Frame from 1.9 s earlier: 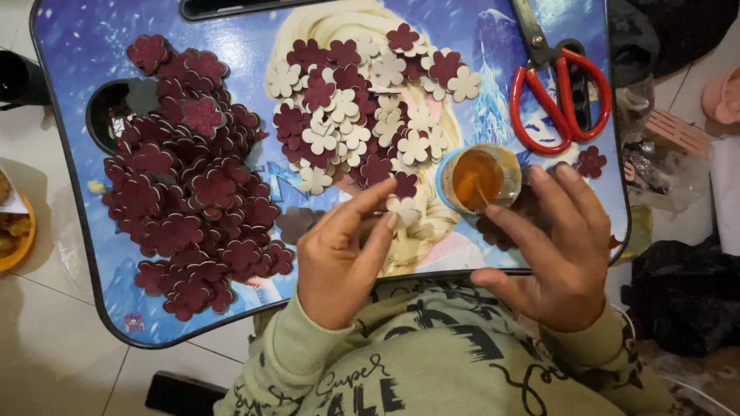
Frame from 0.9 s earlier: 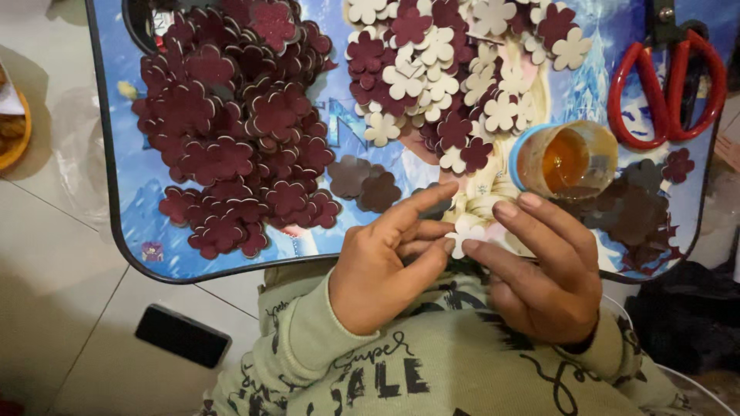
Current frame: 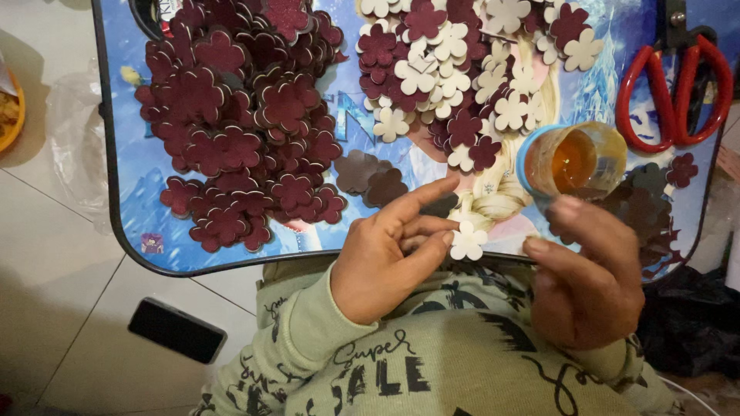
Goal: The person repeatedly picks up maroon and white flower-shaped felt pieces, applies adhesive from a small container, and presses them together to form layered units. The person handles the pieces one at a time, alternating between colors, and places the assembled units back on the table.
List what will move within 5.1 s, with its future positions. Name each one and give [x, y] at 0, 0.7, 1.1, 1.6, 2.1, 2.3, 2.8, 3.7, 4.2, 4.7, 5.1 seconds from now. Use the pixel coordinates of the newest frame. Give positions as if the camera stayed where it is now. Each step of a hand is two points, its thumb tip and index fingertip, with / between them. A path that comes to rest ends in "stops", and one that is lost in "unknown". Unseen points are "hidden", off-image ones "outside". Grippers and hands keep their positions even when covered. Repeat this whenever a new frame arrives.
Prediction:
maroon and white felt flower: [468, 240] [472, 257] [488, 247] [451, 252] [442, 238] [438, 237] [431, 232] [427, 231] [429, 233] stops
dark felt flower: [441, 203] [441, 203] [428, 230] [426, 235] [429, 227] [431, 228] stops
left hand: [446, 242]/[451, 184] [436, 241]/[432, 223] [432, 264]/[438, 248] [409, 223]/[406, 186] [408, 222]/[407, 172] [409, 226]/[401, 168] [400, 222]/[391, 165] [419, 233]/[380, 159] [420, 235]/[382, 162] [424, 239]/[391, 166] [427, 240]/[393, 168]
right hand: [548, 254]/[543, 239] [487, 265]/[514, 241] [501, 256]/[535, 224] [477, 251]/[483, 209] [476, 235]/[480, 188] [472, 233]/[476, 186] [463, 229]/[469, 181] [469, 222]/[475, 177] [455, 241]/[466, 176] [458, 234]/[469, 176] [472, 219]/[475, 169]

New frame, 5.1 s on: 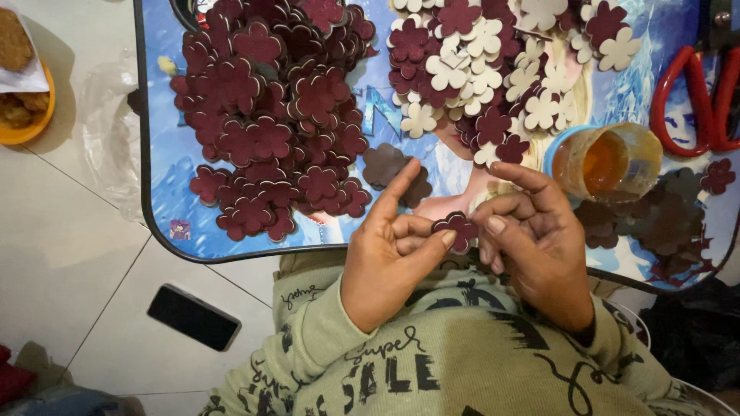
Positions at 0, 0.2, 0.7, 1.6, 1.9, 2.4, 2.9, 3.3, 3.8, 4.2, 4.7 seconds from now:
maroon and white felt flower: [456, 233] [458, 236] [460, 231] [461, 231] [458, 238] [379, 203] [292, 164] stops
left hand: [447, 240]/[414, 166] [448, 241]/[416, 166] [457, 250]/[419, 162] [452, 249]/[400, 154] [442, 238]/[391, 153] [293, 156]/[256, 124] [436, 207]/[432, 182] [479, 156]/[480, 119] [467, 148]/[469, 119] [468, 164]/[469, 118] [495, 198]/[507, 147]
right hand: [494, 221]/[498, 170] [491, 224]/[493, 172] [479, 234]/[498, 171] [480, 237]/[495, 171] [483, 240]/[496, 172] [467, 254]/[470, 195] [576, 287]/[576, 243] [544, 204]/[593, 171] [555, 228]/[613, 190] [548, 253]/[596, 221] [610, 328]/[623, 267]

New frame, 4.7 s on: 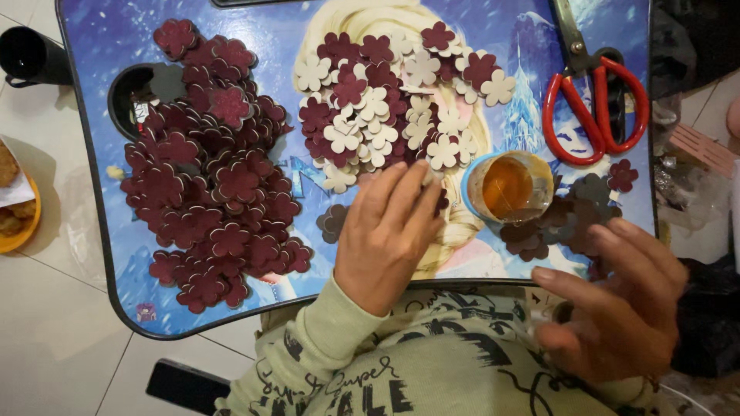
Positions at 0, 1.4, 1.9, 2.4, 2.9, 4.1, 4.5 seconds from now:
maroon and white felt flower: [425, 174] [428, 259] [427, 260] [419, 290] [435, 280] hidden hidden
left hand: [437, 226]/[433, 180] [411, 268]/[431, 238] [407, 269]/[424, 239] [405, 287]/[422, 269] [410, 252]/[401, 224] [408, 240]/[398, 235] [411, 241]/[403, 235]
right hand: [539, 337]/[551, 275] [462, 274]/[437, 258] [477, 268]/[470, 265] [440, 288]/[453, 256] [456, 284]/[460, 246] [443, 277]/[443, 234] [443, 268]/[440, 230]

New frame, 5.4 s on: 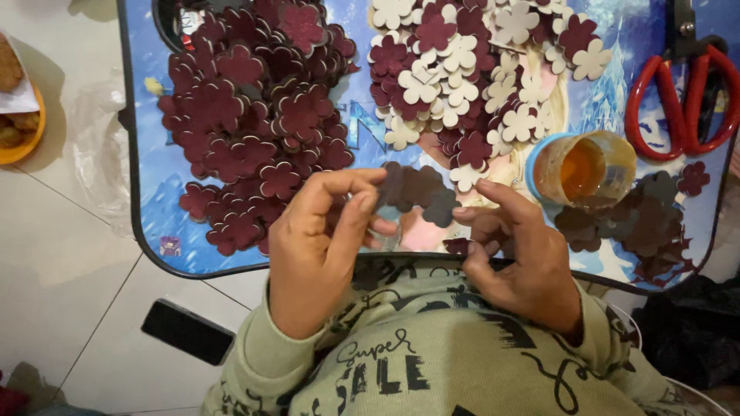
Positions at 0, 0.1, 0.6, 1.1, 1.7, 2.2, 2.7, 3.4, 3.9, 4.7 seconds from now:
maroon and white felt flower: [458, 246] [460, 245] [458, 264] [440, 245] [439, 244] [436, 243] [435, 241] [435, 246] [444, 233] [445, 226]
dark felt flower: hidden hidden [431, 224] [436, 241] [437, 241] [435, 239] [434, 238] [435, 243] [443, 231] [445, 223]
left hand: [361, 200]/[369, 195] [368, 203]/[377, 197] [422, 236]/[408, 180] [414, 238]/[405, 182] [413, 234]/[404, 179] [422, 249]/[394, 178] [420, 246]/[393, 177] [433, 259]/[401, 181] [437, 257]/[388, 168] [424, 242]/[369, 164]
right hand: [474, 246]/[491, 184] [474, 247]/[497, 183] [480, 260]/[498, 192] [467, 245]/[479, 181] [465, 242]/[476, 177] [455, 244]/[471, 179] [455, 244]/[467, 179] [460, 241]/[476, 176] [464, 232]/[487, 169] [463, 233]/[487, 168]

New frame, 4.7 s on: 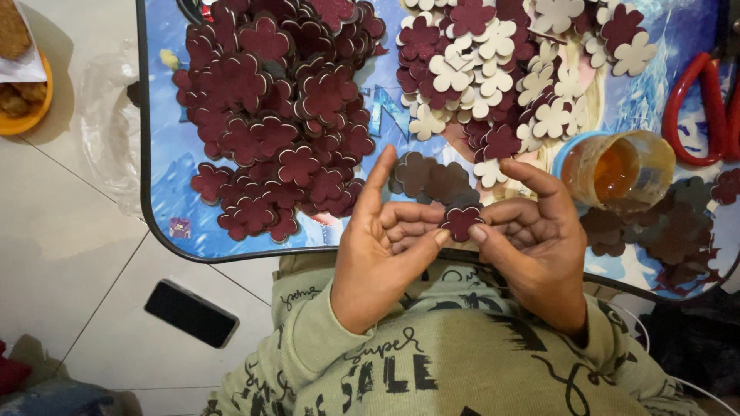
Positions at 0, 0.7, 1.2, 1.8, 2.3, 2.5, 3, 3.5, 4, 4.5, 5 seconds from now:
maroon and white felt flower: [461, 222] [458, 238] [448, 227] hidden hidden hidden hidden hidden hidden hidden hidden
dark felt flower: [461, 220] [458, 235] [448, 225] hidden hidden hidden hidden hidden hidden hidden hidden
maroon and white felt flower: [490, 171] [490, 171] [490, 171] [490, 171] [495, 171] [497, 170] [462, 192] [454, 207] [453, 213] [444, 220] [452, 240]
left hand: [439, 237]/[386, 154] [447, 241]/[406, 156] [431, 239]/[398, 157] [389, 164]/[399, 139] [495, 190]/[493, 159] [489, 191]/[488, 163] [444, 180]/[450, 176] [439, 210]/[420, 138] [435, 213]/[405, 134] [426, 218]/[384, 139] [432, 233]/[410, 163]
right hand: [479, 230]/[508, 165] [477, 237]/[505, 165] [492, 241]/[536, 156] [495, 246]/[522, 174] [530, 282]/[556, 223] [525, 287]/[546, 226] [498, 255]/[512, 208] [480, 225]/[474, 214] [469, 223]/[461, 209] [509, 217]/[508, 198] [468, 245]/[538, 205]

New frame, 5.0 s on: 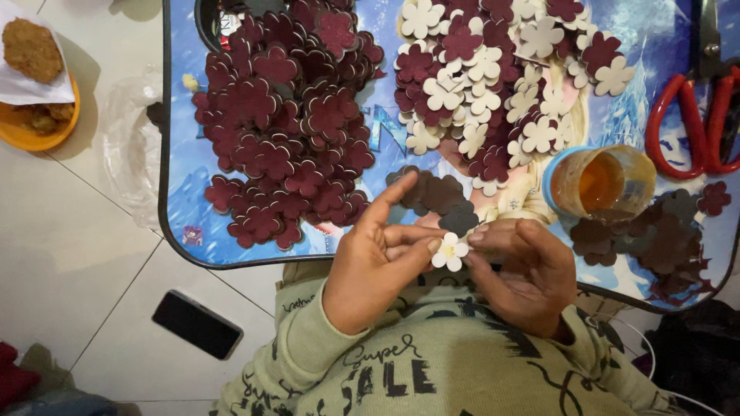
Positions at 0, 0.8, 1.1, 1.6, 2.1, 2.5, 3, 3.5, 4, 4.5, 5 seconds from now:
maroon and white felt flower: [450, 251] [459, 258] [459, 256] [501, 276] [497, 256] [473, 252] [456, 252] [452, 249] stops
dark felt flower: [459, 218] [459, 218] [459, 218] [459, 235] [451, 245] stops
left hand: [431, 244]/[410, 178] [436, 235]/[444, 206] [409, 197]/[403, 185] [431, 247]/[445, 217] [435, 255]/[444, 226] [423, 239]/[444, 221] [431, 245]/[442, 217] [425, 244]/[435, 209] [438, 261]/[422, 195] [439, 254]/[419, 189] [433, 246]/[409, 183]
right hand: [467, 256]/[530, 217] [474, 261]/[496, 204] [473, 256]/[495, 198] [521, 278]/[580, 222] [520, 256]/[572, 193] [500, 250]/[528, 178] [483, 250]/[497, 176] [478, 246]/[497, 173] stops

